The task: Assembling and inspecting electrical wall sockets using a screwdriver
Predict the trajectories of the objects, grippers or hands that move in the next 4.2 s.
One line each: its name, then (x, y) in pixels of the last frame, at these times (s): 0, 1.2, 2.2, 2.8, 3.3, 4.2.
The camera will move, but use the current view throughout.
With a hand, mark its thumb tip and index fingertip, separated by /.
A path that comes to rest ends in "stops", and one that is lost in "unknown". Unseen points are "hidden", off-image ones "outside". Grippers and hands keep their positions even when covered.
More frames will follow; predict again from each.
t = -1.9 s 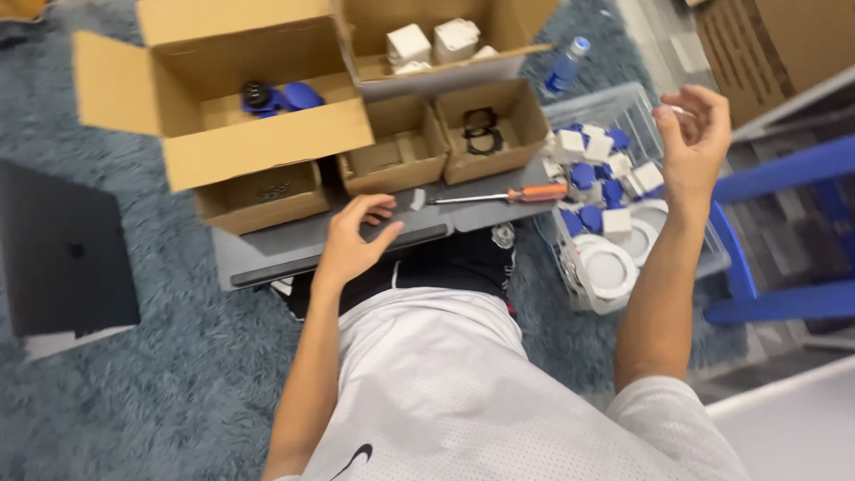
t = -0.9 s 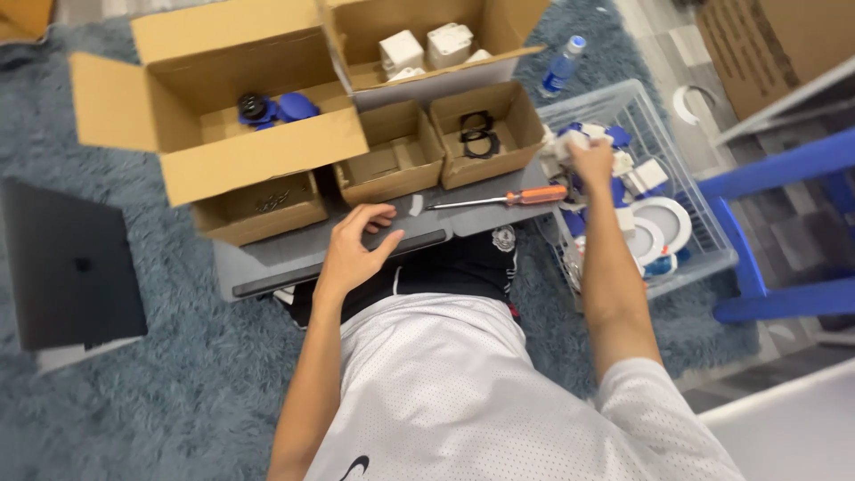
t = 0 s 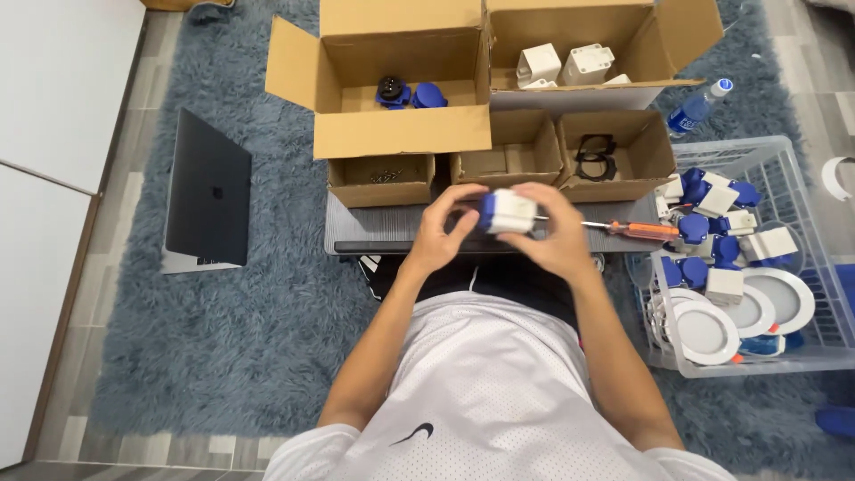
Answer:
white and blue wall socket: (508, 212) (483, 219) stops
small round white cap: hidden (491, 214) (491, 214) (490, 211) (457, 208) (455, 208)
left hand: (480, 211)/(486, 187) (498, 224)/(490, 208) (493, 223)/(488, 198) (501, 223)/(491, 209) (460, 205)/(461, 189) (440, 201)/(460, 186)
right hand: (497, 237)/(518, 193) (484, 237)/(499, 203) stops

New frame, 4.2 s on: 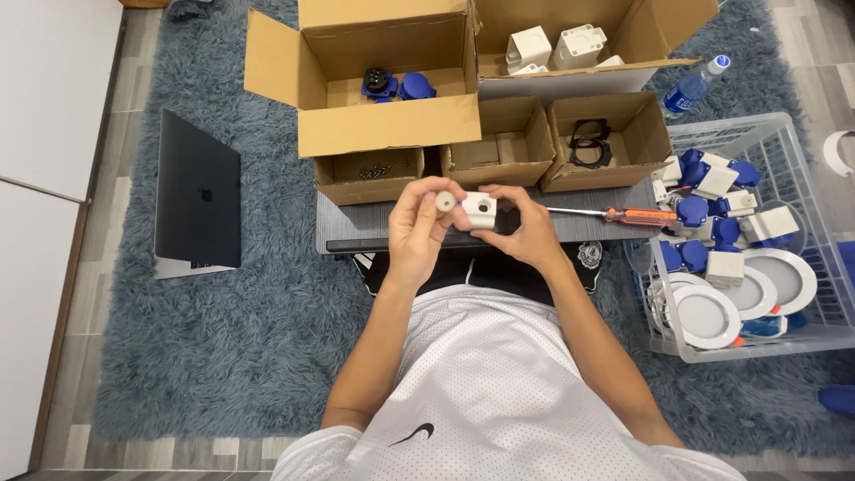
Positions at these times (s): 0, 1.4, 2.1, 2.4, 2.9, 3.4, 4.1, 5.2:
white and blue wall socket: (477, 210) (475, 209) (477, 209) (476, 210) (475, 211) (481, 211) (477, 227) (471, 226)
orange-handled screwdriver: (608, 214) (608, 214) (608, 214) (608, 214) (608, 214) (608, 214) (608, 214) (601, 241)
small round white cap: (445, 202) (439, 219) (454, 221) (454, 208) (499, 131) (461, 153) stops
left hand: (428, 196)/(449, 180) (424, 211)/(449, 209) (443, 228)/(457, 225) (454, 219)/(453, 214) (510, 132)/(495, 129) (474, 224)/(470, 208) (476, 254)/(484, 218) (496, 248)/(463, 218)
right hand: (473, 233)/(491, 197) (472, 234)/(491, 197) (473, 234)/(492, 197) (474, 234)/(494, 198) (472, 232)/(493, 196) (476, 235)/(494, 197) (571, 232)/(581, 208) (645, 247)/(643, 239)

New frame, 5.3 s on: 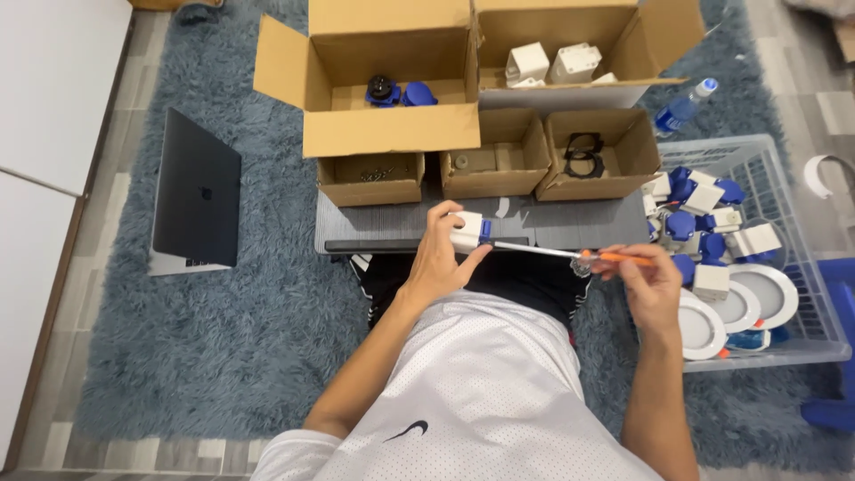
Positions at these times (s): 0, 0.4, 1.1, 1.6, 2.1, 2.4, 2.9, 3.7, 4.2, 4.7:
left hand: (489, 248)/(461, 229) (486, 251)/(486, 221) stops
right hand: (627, 261)/(625, 250) (623, 259)/(622, 251) (620, 261)/(617, 250) (606, 275)/(615, 267) (607, 261)/(617, 252) (604, 266)/(610, 247) (612, 265)/(617, 249) (621, 252)/(609, 251) (619, 256)/(608, 246) (613, 271)/(619, 247)

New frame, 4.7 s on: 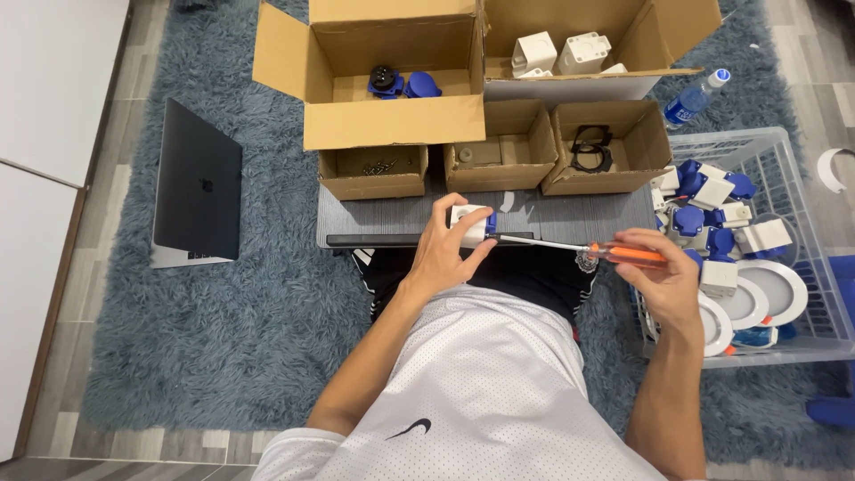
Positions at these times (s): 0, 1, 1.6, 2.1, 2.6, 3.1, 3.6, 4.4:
orange-handled screwdriver: (592, 249) (593, 251) (593, 252) (594, 253) (594, 253) (595, 249) (600, 249) (611, 247)
right hand: (619, 265)/(625, 240) (621, 261)/(619, 249) (626, 259)/(626, 249) (626, 252)/(620, 251) (625, 253)/(616, 243) (619, 268)/(622, 246) (633, 259)/(632, 248) (650, 254)/(646, 244)

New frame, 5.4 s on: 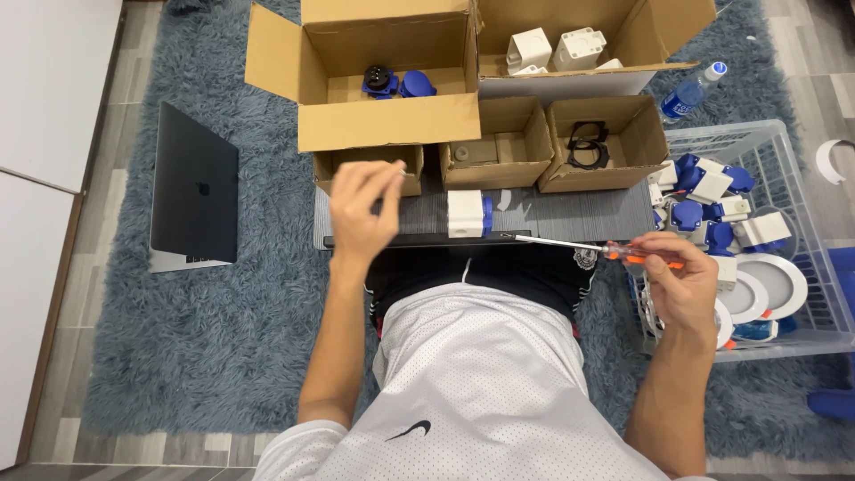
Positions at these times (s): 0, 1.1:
orange-handled screwdriver: (611, 250) (593, 230)
left hand: (399, 177)/(402, 166) (496, 237)/(486, 205)
right hand: (647, 258)/(646, 247) (640, 231)/(641, 225)

